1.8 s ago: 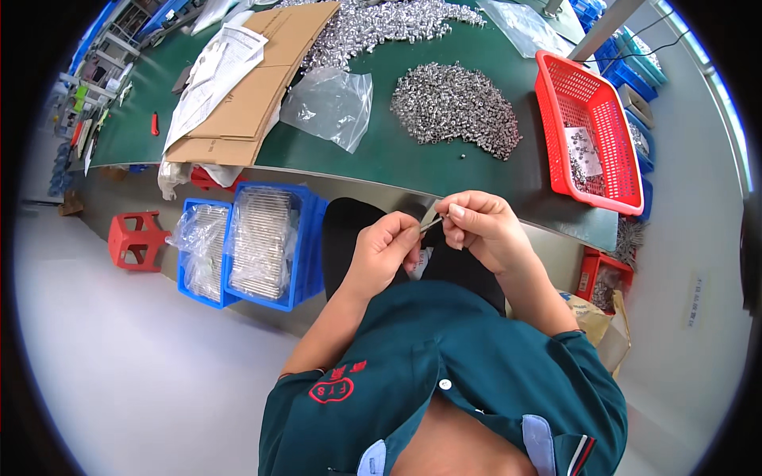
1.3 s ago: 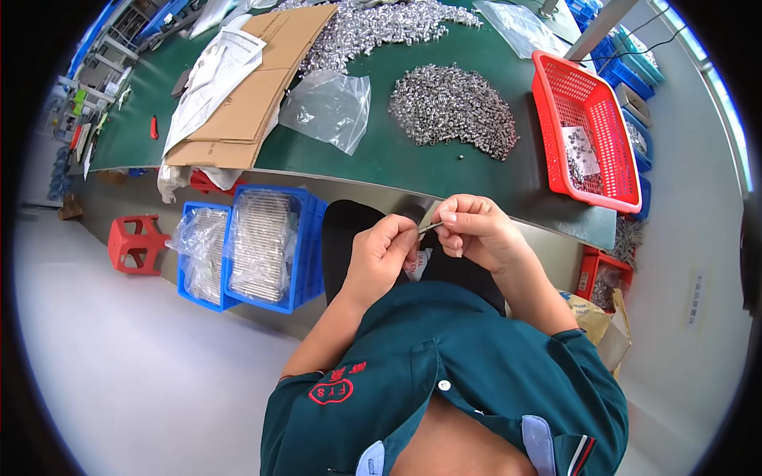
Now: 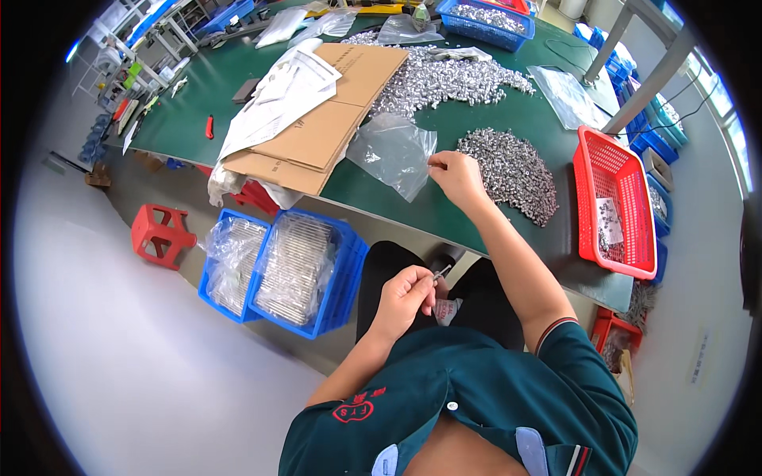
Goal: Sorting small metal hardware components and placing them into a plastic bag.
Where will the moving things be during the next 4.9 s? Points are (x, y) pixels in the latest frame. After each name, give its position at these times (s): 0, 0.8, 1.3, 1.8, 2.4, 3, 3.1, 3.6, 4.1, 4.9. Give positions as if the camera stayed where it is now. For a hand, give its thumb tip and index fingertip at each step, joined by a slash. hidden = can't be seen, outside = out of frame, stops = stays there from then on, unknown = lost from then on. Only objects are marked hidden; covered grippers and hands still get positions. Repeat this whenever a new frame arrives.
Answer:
thin metal pin: (439, 274) (437, 274) (457, 273) (467, 262) (477, 276) (459, 261) (463, 263) (462, 266) (465, 264) (463, 231)
small metal ring: (510, 219) (510, 219) (510, 219) (485, 257) (477, 281) hidden hidden hidden hidden hidden
left hand: (430, 279)/(434, 285) (429, 280)/(434, 285) (447, 277)/(450, 283) (455, 267)/(459, 272) (467, 279)/(468, 285) (450, 268)/(453, 274) (452, 270)/(456, 275) (452, 272)/(456, 277) (454, 270)/(457, 276) (456, 238)/(463, 241)
right hand: (432, 170)/(431, 161) (461, 179)/(458, 171) (511, 229)/(513, 220) (487, 261)/(487, 255) (481, 283)/(481, 275) (518, 220)/(520, 206) (517, 220)/(519, 208) (516, 212)/(522, 199) (502, 218)/(505, 208) (493, 228)/(511, 193)

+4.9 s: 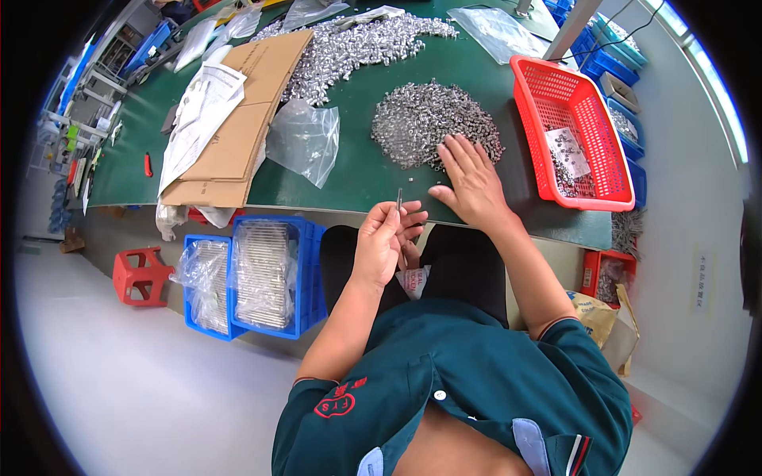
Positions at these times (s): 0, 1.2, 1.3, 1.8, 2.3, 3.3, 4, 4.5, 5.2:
thin metal pin: (399, 200) (382, 167) (381, 167) (386, 168) (383, 168) (368, 189) (423, 254) (424, 268) (417, 277)
small metal ring: hidden hidden hidden hidden hidden (393, 162) (433, 250) (434, 267) (415, 279)
left hand: (393, 209)/(402, 211) (376, 175)/(384, 174) (375, 175)/(383, 174) (379, 176)/(387, 176) (377, 179)/(385, 178) (365, 200)/(374, 201) (411, 259)/(414, 262) (409, 271)/(412, 274) (403, 279)/(407, 282)
right hand: (435, 188)/(447, 146) (411, 218)/(410, 164) (416, 220)/(415, 165) (424, 213)/(427, 157) (418, 188)/(418, 150) (402, 163)/(402, 158) (438, 253)/(445, 245) (442, 272)/(444, 260) (426, 279)/(425, 270)

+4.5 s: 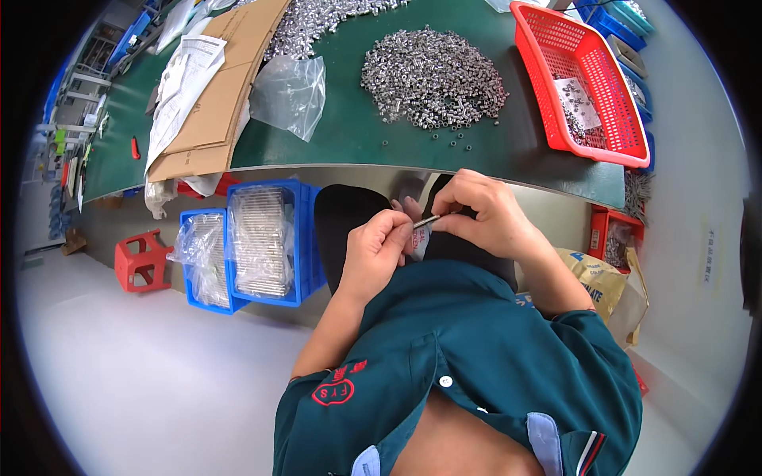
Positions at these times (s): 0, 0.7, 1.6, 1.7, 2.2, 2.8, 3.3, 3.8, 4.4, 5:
thin metal pin: (424, 221) (417, 231) (375, 207) (378, 206) (413, 219) (442, 232) (427, 207) (431, 213) (431, 224) (421, 216)
small metal ring: (435, 219) (414, 233) hidden hidden hidden hidden hidden hidden hidden hidden
small metal ring: (385, 143) (385, 143) (384, 150) (385, 167) (416, 216) (449, 226) hidden hidden hidden hidden
small metal ring: (468, 148) (468, 148) (468, 148) (468, 148) (468, 148) (468, 148) (463, 138) (439, 203) (437, 221) hidden
left hand: (408, 225)/(411, 228) (401, 234)/(406, 237) (363, 219)/(374, 223) (368, 216)/(379, 222) (404, 225)/(409, 229) (437, 237)/(442, 233) (424, 219)/(427, 217) (423, 222)/(430, 220) (422, 232)/(428, 230) (415, 228)/(421, 227)
right hand: (444, 224)/(445, 211) (426, 233)/(425, 222) (392, 151)/(391, 142) (397, 169)/(393, 163) (429, 211)/(426, 206) (456, 225)/(456, 216) (467, 148)/(471, 142) (445, 202)/(444, 200) (445, 224)/(444, 213) (455, 150)/(457, 141)

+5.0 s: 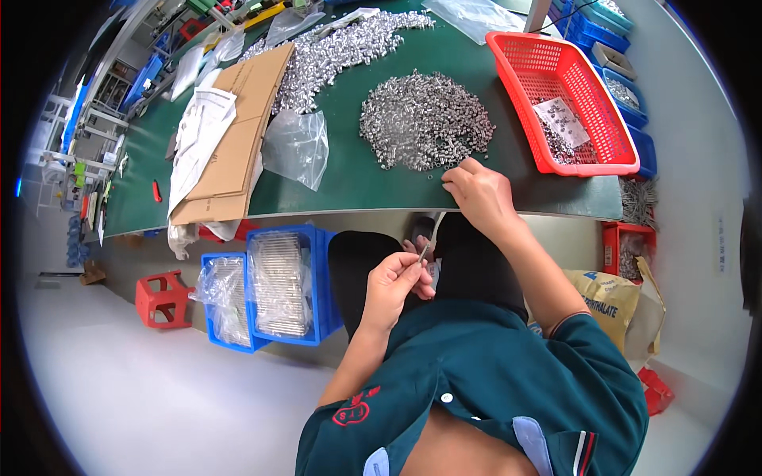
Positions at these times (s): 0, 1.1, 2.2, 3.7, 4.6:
thin metal pin: (423, 252) (463, 215) (506, 102) (416, 240) (426, 240)
small metal ring: (444, 181) (478, 207) hidden hidden hidden
left hand: (418, 264)/(423, 263) (449, 225)/(456, 223) (489, 103)/(490, 115) (409, 251)/(414, 247) (419, 250)/(426, 245)
right hand: (450, 186)/(451, 178) (486, 209)/(485, 201) (579, 126)/(578, 111) (427, 226)/(424, 224) (459, 178)/(462, 169)

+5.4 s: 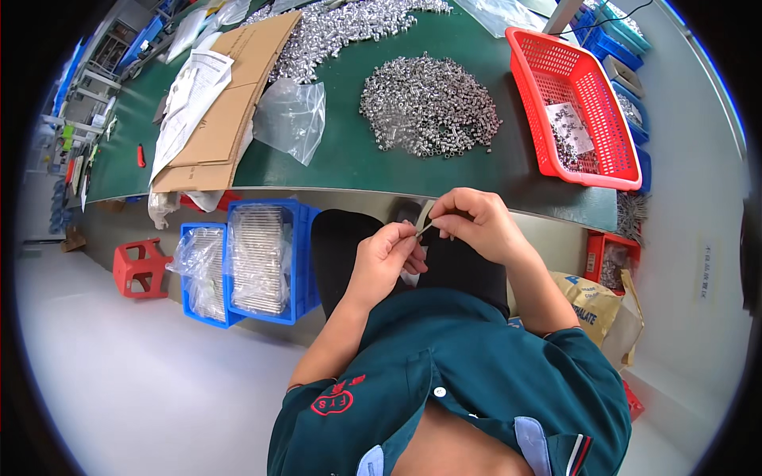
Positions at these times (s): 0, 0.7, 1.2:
right hand: (441, 221)/(439, 217) (485, 168)/(487, 158) (493, 159)/(496, 153)

